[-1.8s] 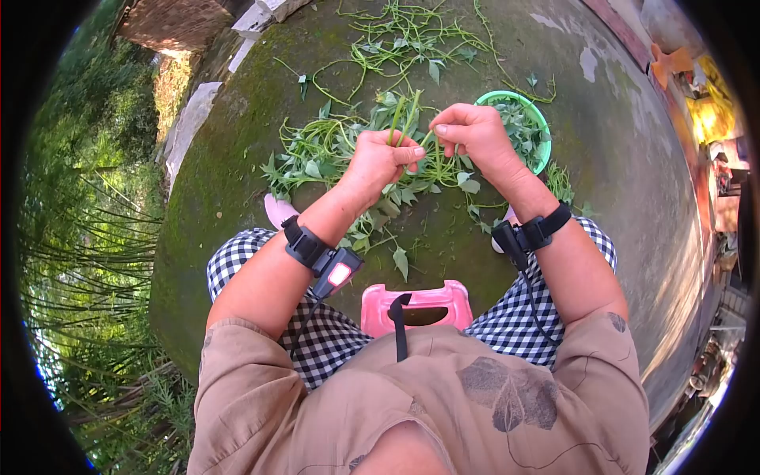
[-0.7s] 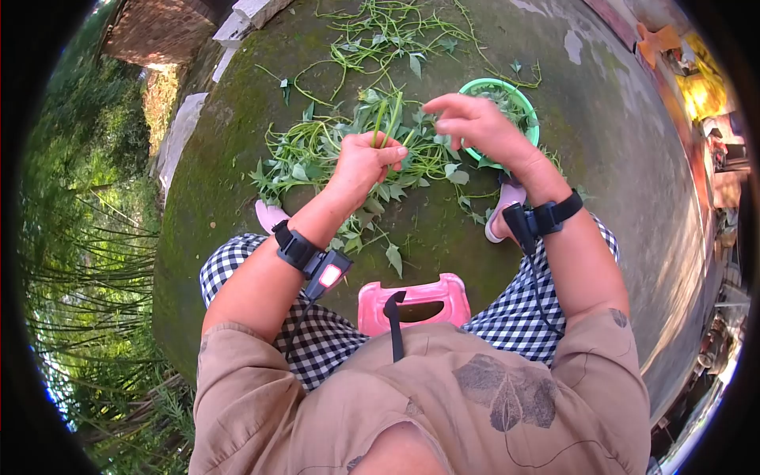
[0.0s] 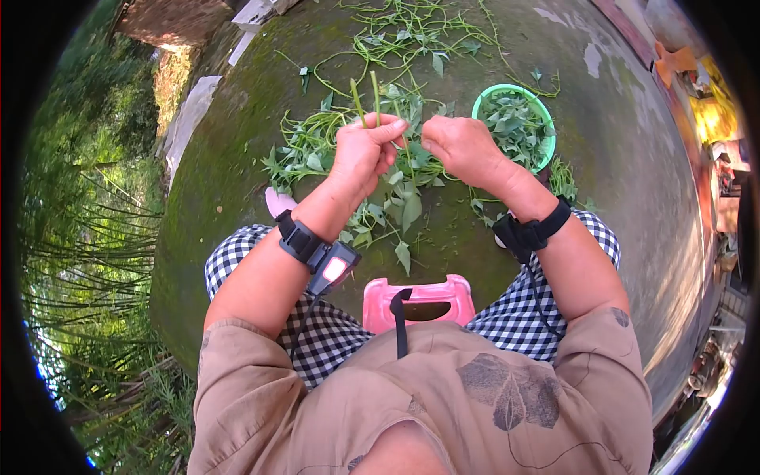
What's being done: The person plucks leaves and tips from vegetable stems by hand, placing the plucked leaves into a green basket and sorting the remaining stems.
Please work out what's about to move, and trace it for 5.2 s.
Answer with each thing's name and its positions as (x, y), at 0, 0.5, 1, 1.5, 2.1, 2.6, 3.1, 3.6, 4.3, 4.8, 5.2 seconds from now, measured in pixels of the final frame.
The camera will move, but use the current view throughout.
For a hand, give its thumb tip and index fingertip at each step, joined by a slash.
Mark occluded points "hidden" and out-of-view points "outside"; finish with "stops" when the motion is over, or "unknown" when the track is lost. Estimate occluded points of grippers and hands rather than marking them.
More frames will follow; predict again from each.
bunch of leafy vine stems: (378, 121) (316, 100) (307, 85) (310, 82) (321, 84) (329, 88) (334, 83) (287, 145) (337, 237) (408, 251) (408, 256)
left hand: (402, 123)/(401, 125) (322, 86)/(320, 89) (306, 71)/(306, 71) (316, 74)/(312, 74) (328, 78)/(322, 78) (334, 80)/(330, 80) (342, 76)/(338, 75) (316, 146)/(319, 132) (363, 245)/(365, 230) (406, 263)/(403, 255) (415, 277)/(409, 271)
right hand: (426, 143)/(431, 138) (451, 166)/(458, 166) (488, 238)/(488, 238) (477, 258)/(477, 238) (469, 244)/(475, 234) (470, 256)/(465, 241) (465, 274)/(459, 251) (478, 325)/(482, 314) (414, 274)/(411, 264) (429, 268)/(430, 263) (431, 270)/(434, 266)

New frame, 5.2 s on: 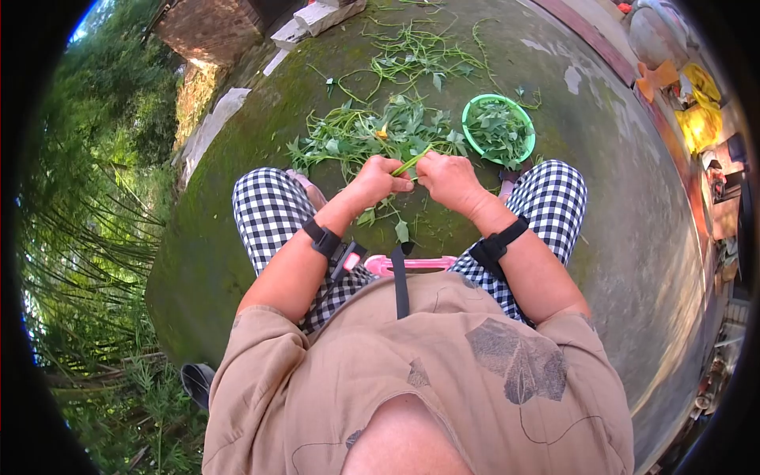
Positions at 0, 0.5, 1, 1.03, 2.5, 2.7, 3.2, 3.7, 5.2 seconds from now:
bunch of leafy vine stems: (405, 166) (377, 155) (362, 148) (368, 154) (405, 167) (404, 167) (385, 173) (390, 163) (405, 177)
left hand: (410, 186)/(405, 184) (391, 151)/(390, 153) (373, 150)/(378, 141) (380, 154)/(385, 148) (415, 170)/(411, 178) (409, 174)/(408, 180) (392, 157)/(394, 162) (397, 156)/(399, 156) (421, 187)/(421, 186)
right hand: (423, 178)/(425, 174) (417, 183)/(420, 179) (441, 177)/(444, 174) (440, 178)/(443, 175) (423, 179)/(423, 176) (424, 171)/(423, 168) (524, 106)/(530, 101) (420, 183)/(424, 188) (437, 184)/(442, 179)

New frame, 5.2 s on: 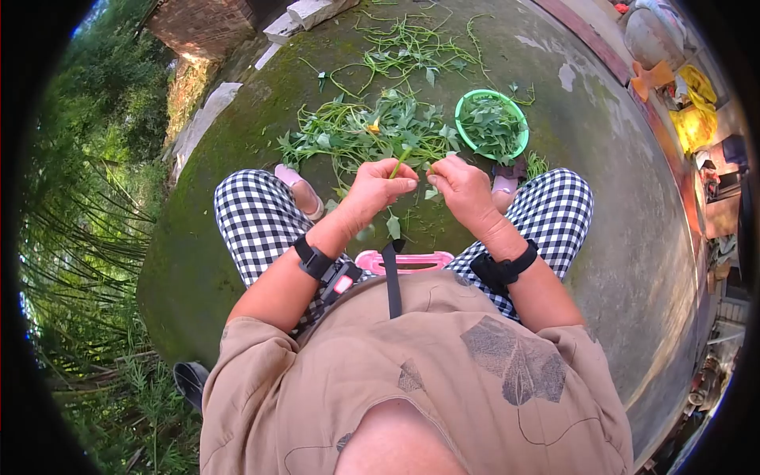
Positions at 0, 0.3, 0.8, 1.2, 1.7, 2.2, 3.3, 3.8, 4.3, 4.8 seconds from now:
bunch of leafy vine stems: (397, 171) (387, 179) (385, 185) (388, 187) (372, 183) (359, 191) (391, 187) stops
green leaf with stalk: hidden hidden hidden hidden (437, 182) (502, 152) hidden hidden hidden hidden
left hand: (413, 182)/(414, 181) (407, 189)/(406, 192) (401, 197)/(403, 199) (400, 203)/(403, 203) (387, 191)/(389, 192) (365, 201)/(369, 200) (404, 201)/(403, 201) stops
right hand: (430, 179)/(435, 173) (420, 204)/(425, 200) (425, 207)/(424, 205) (417, 210)/(417, 205) (482, 154)/(479, 153) (525, 141)/(521, 140) (463, 354)/(450, 319) outside (447, 243)/(444, 237) (432, 193)/(433, 189)

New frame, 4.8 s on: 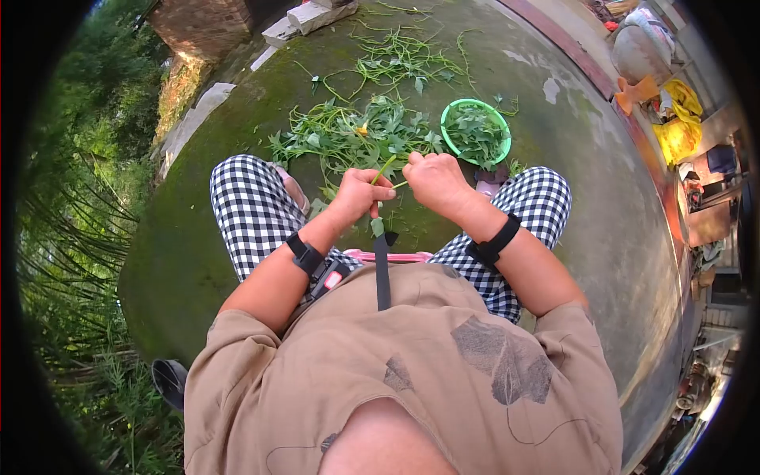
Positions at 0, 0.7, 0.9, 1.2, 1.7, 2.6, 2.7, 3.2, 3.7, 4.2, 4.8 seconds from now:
bunch of leafy vine stems: (379, 177) (374, 164) (376, 164) (376, 164) (378, 164) (382, 166) (380, 165) (371, 162) (376, 191) (372, 170) (383, 167)
short green stalk piece: hidden (408, 164) (422, 150) (467, 123) hidden hidden hidden hidden hidden hidden hidden
green leaf with stalk: hidden hidden hidden hidden hidden (432, 203) (427, 206) (408, 178) (454, 153) (428, 173) (393, 192)
left hand: (394, 193)/(390, 192) (395, 173)/(392, 175) (397, 172)/(394, 173) (396, 172)/(393, 173) (401, 168)/(403, 170) (401, 170)/(399, 170) (399, 169)/(398, 171) (387, 170)/(387, 170) (384, 200)/(381, 194) (391, 184)/(390, 179) (398, 179)/(396, 179)
right hand: (418, 182)/(418, 179) (413, 150)/(411, 151) (441, 133)/(437, 133) (483, 114)/(480, 113) (442, 139)/(432, 136) (409, 172)/(414, 167) (407, 176)/(411, 171) (425, 146)/(424, 145) (481, 118)/(479, 119) (444, 139)/(443, 136) (410, 169)/(409, 165)

